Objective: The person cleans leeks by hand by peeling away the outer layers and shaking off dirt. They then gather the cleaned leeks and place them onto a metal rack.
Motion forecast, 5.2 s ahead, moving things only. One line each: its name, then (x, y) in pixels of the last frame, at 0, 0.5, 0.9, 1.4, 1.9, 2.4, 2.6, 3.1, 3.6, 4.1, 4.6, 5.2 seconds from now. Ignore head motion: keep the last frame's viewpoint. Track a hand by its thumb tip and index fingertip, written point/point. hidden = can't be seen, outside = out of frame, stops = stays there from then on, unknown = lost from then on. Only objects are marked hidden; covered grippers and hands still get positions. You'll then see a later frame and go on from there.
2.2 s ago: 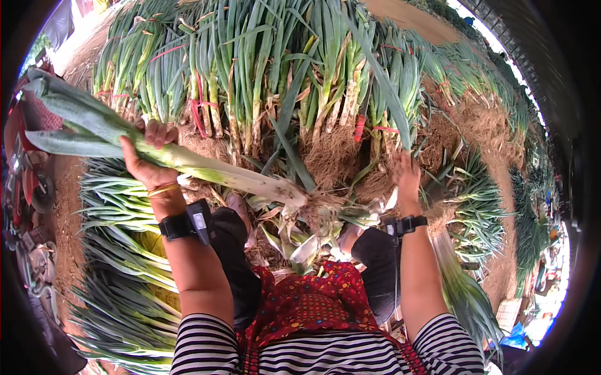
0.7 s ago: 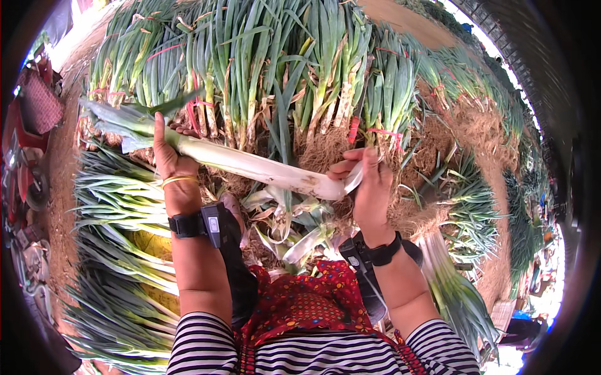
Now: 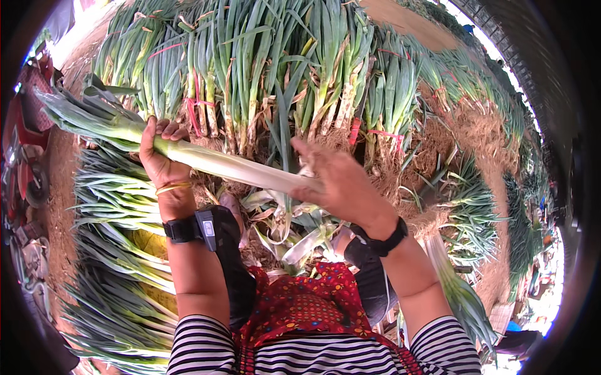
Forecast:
thick leek with long white stalk: (197, 157) (192, 155) (196, 163) (194, 173) (216, 153) (214, 148) (209, 155) (199, 169) (191, 181) (206, 169) (210, 180) (178, 179)
white leek sheath: hidden hidden hidden (261, 192) (286, 180) (306, 209) (309, 197) (304, 214) (294, 223) (289, 230) (312, 214) (312, 214)
left hand: (149, 120)/(152, 127) (154, 122)/(155, 120) (161, 127)/(160, 119) (135, 152)/(141, 121) (167, 107)/(186, 99) (138, 114)/(179, 93) (156, 109)/(178, 98) (143, 128)/(158, 93) (133, 142)/(140, 99) (161, 133)/(171, 89) (164, 150)/(168, 102) (132, 143)/(138, 113)
right hand: (299, 186)/(310, 143) (292, 179)/(294, 177) (297, 184)/(304, 190) (296, 225)/(290, 230) (307, 204)/(311, 213) (302, 227)/(293, 227) (307, 219)/(298, 220) (301, 230)/(292, 230) (293, 244)/(281, 248) (295, 260)/(291, 258) (322, 234)/(314, 223) (338, 253)/(333, 254)

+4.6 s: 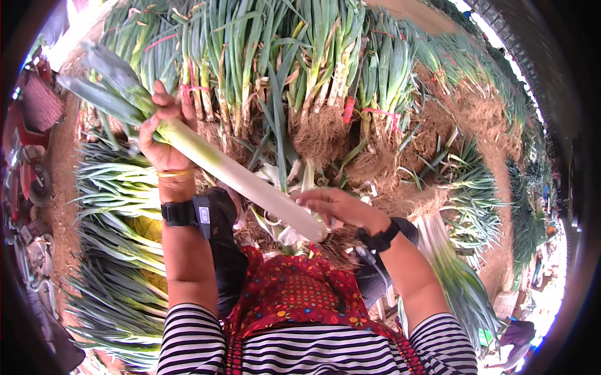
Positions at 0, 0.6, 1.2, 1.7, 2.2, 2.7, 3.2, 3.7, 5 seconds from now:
thick leek with long white stalk: (197, 150) (167, 149) (122, 255) (118, 339) (153, 332) (152, 325) hidden hidden hidden
left hand: (155, 123)/(160, 81) (126, 117)/(132, 92) (98, 220)/(106, 222) (90, 318)/(95, 328) (175, 318)/(170, 332) (177, 303)/(162, 313) (207, 225)/(213, 216) (245, 165)/(244, 141) (243, 94)/(250, 92)
right hand: (312, 207)/(306, 198) (329, 227)/(325, 229) (346, 192)/(340, 183) (307, 188)/(304, 179) (298, 197)/(295, 187) (326, 186)/(322, 175) (369, 196)/(357, 191) (366, 211)/(361, 204) (345, 94)/(350, 94)

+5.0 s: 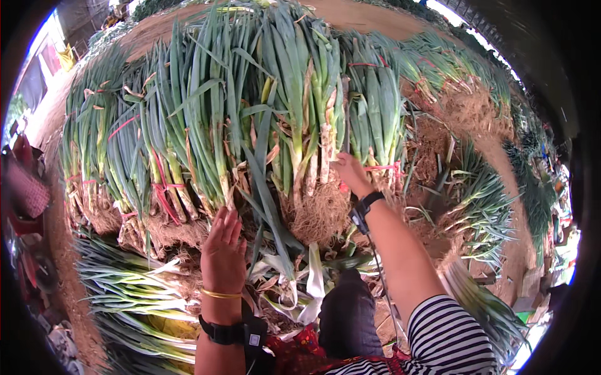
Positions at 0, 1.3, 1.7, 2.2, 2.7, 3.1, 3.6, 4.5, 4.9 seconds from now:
leek with long leaves and bushy roots: (221, 155) (221, 155) (221, 155) (221, 155) (221, 155) (221, 155) (229, 164) (205, 176) (201, 171)
unpeeled leek with dirty pale stalk: hidden hidden hidden hidden hidden hidden (218, 177) (191, 186) (185, 184)
unpeeled leek with wilted side leaf: (298, 136) (289, 137) (295, 138) (292, 132) (293, 131) (269, 149) stops
left hand: (215, 223)/(223, 208) (205, 228)/(216, 214) (196, 230)/(205, 218) (188, 231)/(196, 223) (149, 224)/(154, 217) (129, 240)/(130, 231) (153, 237)/(160, 230) (166, 234)/(173, 224) (168, 233)/(176, 223)
right hand: (332, 160)/(336, 155) (282, 176)/(299, 165) (286, 186)/(300, 180) (271, 193)/(284, 193) (311, 191)/(319, 182) (254, 137)/(251, 126) (225, 202)/(238, 183) (205, 211)/(210, 200) (205, 216)/(209, 201)

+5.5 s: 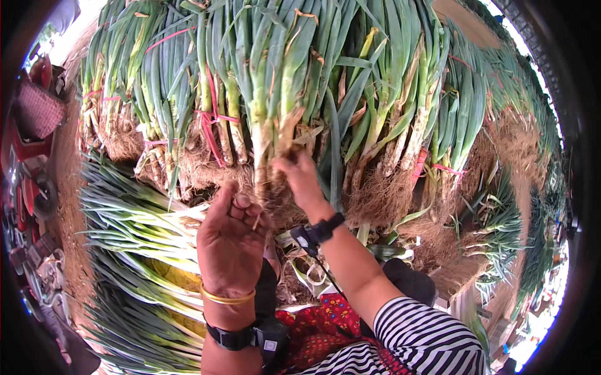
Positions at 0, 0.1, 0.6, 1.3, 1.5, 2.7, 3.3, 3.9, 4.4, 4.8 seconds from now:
leek with long leaves and bushy roots: (288, 101) (309, 96) (338, 73) (509, 198) hidden (384, 315) (459, 266) (440, 304) outside (251, 314)
unpeeled leek with dirty pale stalk: (260, 112) (280, 105) (291, 92) (292, 103) (300, 113) hidden hidden hidden hidden hidden
outer leek leaves with white sheath: hidden hidden hidden hidden hidden hidden hidden hidden (297, 274) (362, 253)
left hand: (219, 194)/(233, 184) (218, 192)/(228, 181) (326, 188)/(296, 168) (325, 170)/(314, 163) (301, 181)/(274, 165) (400, 347)/(390, 301) (237, 297)/(216, 268) (227, 335)/(210, 308) (342, 362)/(326, 343) (253, 330)/(258, 312)
right hand: (275, 162)/(281, 152) (304, 150)/(307, 147) (331, 146)/(333, 137) (506, 281)/(498, 235) unknown

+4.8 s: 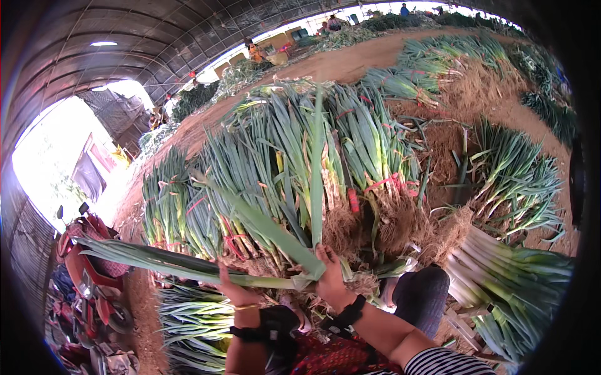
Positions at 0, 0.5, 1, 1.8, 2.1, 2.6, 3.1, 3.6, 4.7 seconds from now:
leek with long leaves and bushy roots: (230, 278) (211, 275) (229, 273) (224, 276) (182, 290) (173, 279) (169, 269) (171, 259) (184, 279)
outer leek leaves with white sheath: (310, 262) (350, 283) (322, 303) (347, 333) (393, 304) (343, 271) stops
left hand: (218, 263)/(225, 265) (188, 256)/(194, 261) (193, 250)/(203, 253) (192, 251)/(201, 256) (142, 267)/(150, 274) (134, 261)/(143, 265) (130, 255)/(137, 253) (129, 240)/(138, 234) (148, 259)/(157, 257)
right hand: (319, 246)/(316, 250) (335, 265)/(334, 270) (320, 316)/(317, 297) (350, 333)/(341, 328) (392, 307)/(398, 302) (399, 267)/(403, 254) (427, 275)/(426, 267) (535, 309)/(535, 286) (279, 286)/(269, 270)

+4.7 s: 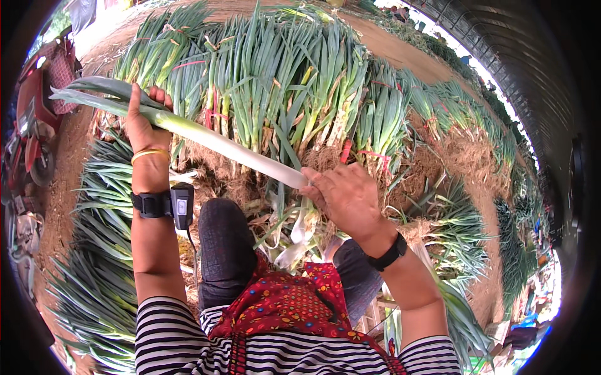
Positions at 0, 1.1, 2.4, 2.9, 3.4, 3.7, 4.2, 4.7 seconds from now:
leek with long leaves and bushy roots: (183, 128) (230, 127) (171, 133) (179, 153) (153, 176) (119, 211) (139, 260) (134, 243)
left hand: (136, 84)/(146, 87) (197, 84)/(204, 99) (155, 93)/(155, 107) (193, 125)/(188, 126) (154, 152)/(156, 154) (109, 187)/(112, 194) (154, 261)/(152, 260) (158, 235)/(153, 232)
right hand: (308, 190)/(311, 167) (339, 183)/(349, 182) (339, 209)/(348, 195) (272, 202)/(278, 180) (264, 219)/(264, 196) (317, 207)/(319, 194) (326, 232)/(323, 221) (323, 236)/(324, 225)

